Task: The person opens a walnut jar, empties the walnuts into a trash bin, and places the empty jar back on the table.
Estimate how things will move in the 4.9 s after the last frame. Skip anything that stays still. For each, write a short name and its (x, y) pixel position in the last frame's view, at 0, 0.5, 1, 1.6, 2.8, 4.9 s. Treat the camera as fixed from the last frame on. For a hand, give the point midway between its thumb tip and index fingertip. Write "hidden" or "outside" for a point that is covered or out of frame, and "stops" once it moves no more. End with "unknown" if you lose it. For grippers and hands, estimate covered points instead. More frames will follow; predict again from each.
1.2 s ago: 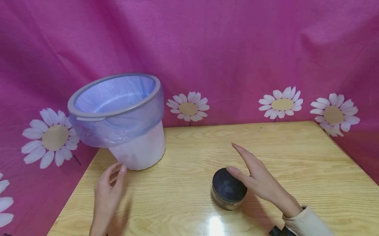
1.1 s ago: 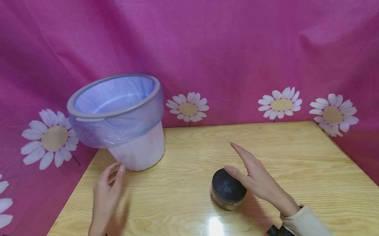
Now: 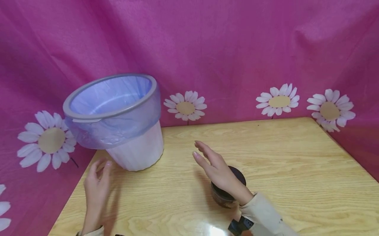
white trash bin with blue liner: (118, 122) (118, 122) (118, 122) (118, 122) (117, 121) (132, 121)
left hand: (112, 158) (107, 155) (102, 150) (101, 142) (104, 138) (120, 137)
right hand: (197, 146) (183, 139) (171, 136) (165, 133) (159, 128) (173, 126)

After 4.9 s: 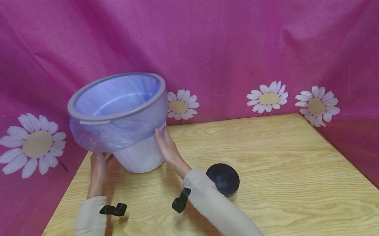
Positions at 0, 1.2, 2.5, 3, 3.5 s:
white trash bin with blue liner: (123, 122) (139, 119) (160, 116) (169, 115) (176, 113)
left hand: (110, 139) (125, 137) (143, 134) (151, 132) (157, 129)
right hand: (165, 126) (178, 121) (196, 118) (204, 115) (211, 113)

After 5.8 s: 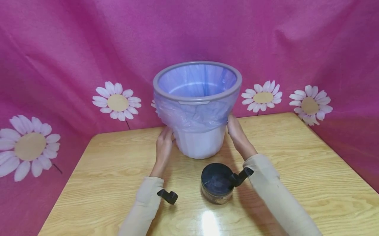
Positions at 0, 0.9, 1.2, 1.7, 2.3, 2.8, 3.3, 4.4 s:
left hand: (175, 125) (173, 124) (171, 129) (172, 135) (182, 146) (188, 151) (196, 161) (214, 177)
right hand: (230, 110) (232, 110) (238, 113) (236, 115) (234, 127) (237, 136) (239, 157) (224, 182)

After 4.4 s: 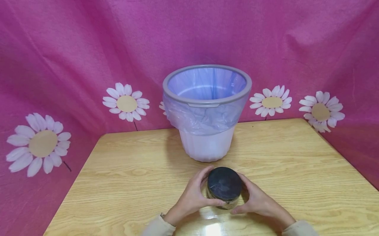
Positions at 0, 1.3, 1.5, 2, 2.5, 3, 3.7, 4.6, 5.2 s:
clear walnut jar: (224, 192) (224, 190) (224, 190) (224, 187) (222, 182) (221, 181) (219, 184) stops
black round jar lid: (224, 184) (224, 183) (224, 183) (224, 180) (221, 176) (219, 177) (214, 182) (212, 184) (211, 185)
right hand: (230, 187) (226, 187) (226, 186) (223, 182) (222, 178) (221, 180) (217, 184) (215, 186) (214, 186)

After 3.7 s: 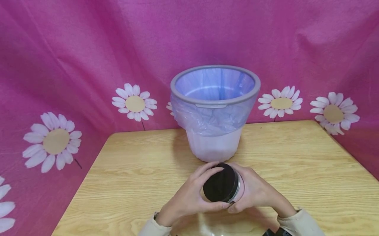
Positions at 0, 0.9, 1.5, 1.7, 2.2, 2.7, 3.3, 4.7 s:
clear walnut jar: (226, 186) (225, 188) (224, 188) (223, 187) (223, 188) (224, 189) (224, 188) (220, 196)
black round jar lid: (220, 184) (218, 185) (217, 186) (217, 185) (217, 186) (217, 186) (217, 185) (213, 194)
left hand: (226, 184) (225, 185) (225, 184) (225, 184) (227, 186) (230, 187) (231, 187) (224, 198)
right hand: (223, 185) (222, 187) (221, 187) (220, 187) (220, 188) (220, 187) (220, 186) (217, 193)

